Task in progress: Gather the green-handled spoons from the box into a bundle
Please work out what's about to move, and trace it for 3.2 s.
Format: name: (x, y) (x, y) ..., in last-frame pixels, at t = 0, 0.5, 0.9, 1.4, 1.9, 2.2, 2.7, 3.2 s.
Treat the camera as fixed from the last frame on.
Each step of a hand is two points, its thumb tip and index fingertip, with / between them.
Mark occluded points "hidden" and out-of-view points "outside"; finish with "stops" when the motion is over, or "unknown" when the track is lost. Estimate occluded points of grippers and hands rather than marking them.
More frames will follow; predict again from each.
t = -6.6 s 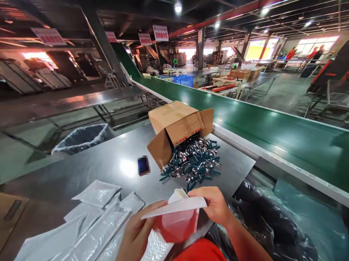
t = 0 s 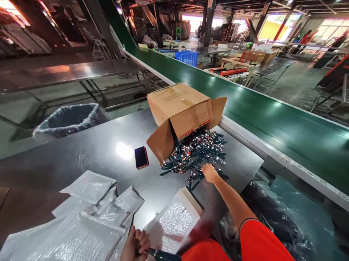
bundle of green-handled spoons: (158, 254) (161, 255) (163, 257) (160, 243) (159, 255) (162, 247) (164, 239) (166, 255)
small handful of green-handled spoons: hidden (202, 173) (197, 185) (172, 222) (173, 206) (154, 228) (185, 211) (196, 204)
right hand: (205, 176)/(203, 171) (202, 168)/(200, 167) (186, 187)/(190, 187) (173, 237)/(176, 234) (176, 213)/(173, 217) (166, 233)/(157, 226) (172, 212)/(167, 216) (180, 204)/(184, 207)

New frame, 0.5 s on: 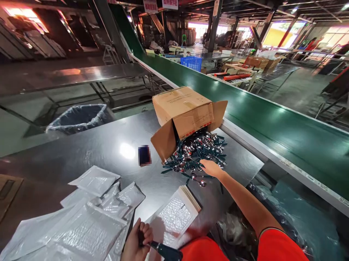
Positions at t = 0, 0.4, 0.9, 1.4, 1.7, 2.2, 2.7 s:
bundle of green-handled spoons: (160, 246) (162, 246) (160, 229) (159, 242) (162, 235) (164, 229) (165, 242)
small handful of green-handled spoons: (202, 173) (196, 181) (171, 213) (173, 199) (154, 219) (184, 201) (194, 194)
right hand: (202, 167)/(199, 166) (186, 182)/(190, 183) (172, 227)/(175, 224) (175, 206)/(172, 209) (165, 224)/(157, 217) (172, 200)/(168, 205) (179, 193)/(183, 197)

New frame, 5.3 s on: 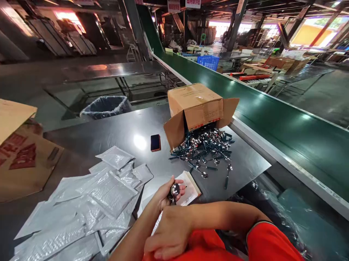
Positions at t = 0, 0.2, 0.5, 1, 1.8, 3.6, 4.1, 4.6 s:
bundle of green-handled spoons: (173, 197) (170, 198) (157, 212) (165, 206) (167, 191) (158, 176) (160, 181) (163, 187)
single green-handled spoon: (227, 178) (227, 178) (230, 175) (214, 168) hidden hidden hidden hidden
left hand: (177, 175)/(180, 181) (174, 175)/(175, 181) (146, 181)/(144, 188) (148, 175)/(154, 177) (140, 172)/(147, 185) (154, 179)/(157, 186) unknown
right hand: (157, 258)/(153, 255) (153, 253)/(151, 257) (214, 167)/(215, 164) (216, 174)/(214, 174) (180, 181)/(179, 185) unknown

